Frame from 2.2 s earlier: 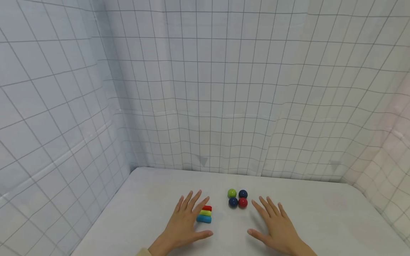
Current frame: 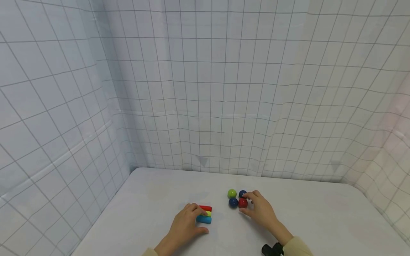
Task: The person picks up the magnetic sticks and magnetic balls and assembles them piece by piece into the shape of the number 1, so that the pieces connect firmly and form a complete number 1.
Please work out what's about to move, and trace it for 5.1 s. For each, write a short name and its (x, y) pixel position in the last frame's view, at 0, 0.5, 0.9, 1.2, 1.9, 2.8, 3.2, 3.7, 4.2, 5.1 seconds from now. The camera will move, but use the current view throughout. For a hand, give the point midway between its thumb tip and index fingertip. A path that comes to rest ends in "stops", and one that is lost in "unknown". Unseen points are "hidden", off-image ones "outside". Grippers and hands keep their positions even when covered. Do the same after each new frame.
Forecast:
light blue magnetic stick: (204, 220) (204, 220) (204, 220) (204, 220) (206, 224) (210, 225) (214, 225) (216, 225) (220, 223) (225, 222)
left hand: (201, 224) (201, 223) (200, 223) (200, 223) (202, 225) (206, 227) (210, 228) (213, 227) (216, 226) (221, 223)

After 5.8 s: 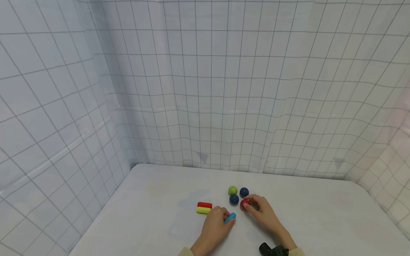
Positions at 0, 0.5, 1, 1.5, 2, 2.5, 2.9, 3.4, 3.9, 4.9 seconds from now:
light blue magnetic stick: (230, 218) (232, 218) (232, 218) (233, 217) (234, 217) (236, 216) (237, 215) stops
left hand: (226, 219) (228, 219) (228, 219) (229, 218) (230, 217) (231, 215) stops

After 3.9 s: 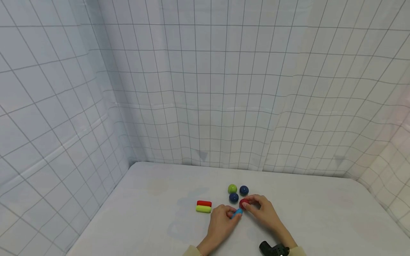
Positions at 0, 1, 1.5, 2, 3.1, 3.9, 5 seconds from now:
left hand: (233, 213) (233, 212) (233, 211) (234, 211) (235, 212) (231, 208) (229, 200)

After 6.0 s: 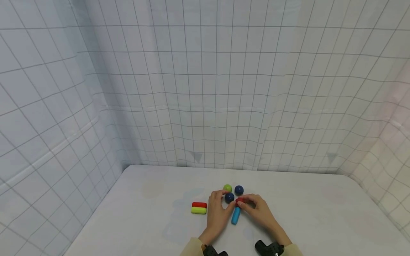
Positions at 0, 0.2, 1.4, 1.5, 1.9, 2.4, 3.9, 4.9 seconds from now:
dark blue magnetic ball: (229, 198) (229, 198) (229, 198) (229, 199) (228, 199) (228, 201) (227, 212) (226, 217)
left hand: (225, 196) (226, 196) (225, 197) (225, 198) (225, 197) (224, 199) (223, 211) (223, 216)

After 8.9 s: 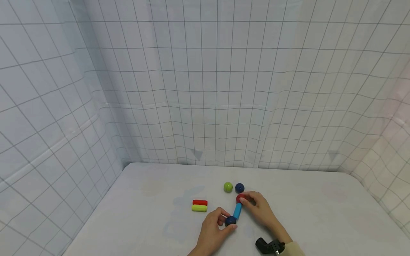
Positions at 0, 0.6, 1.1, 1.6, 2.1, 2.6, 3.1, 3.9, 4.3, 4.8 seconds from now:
right hand: (233, 197) (233, 197) (233, 197) (233, 197) (233, 197) (233, 197) (235, 196) (240, 194) (243, 198) (240, 210)

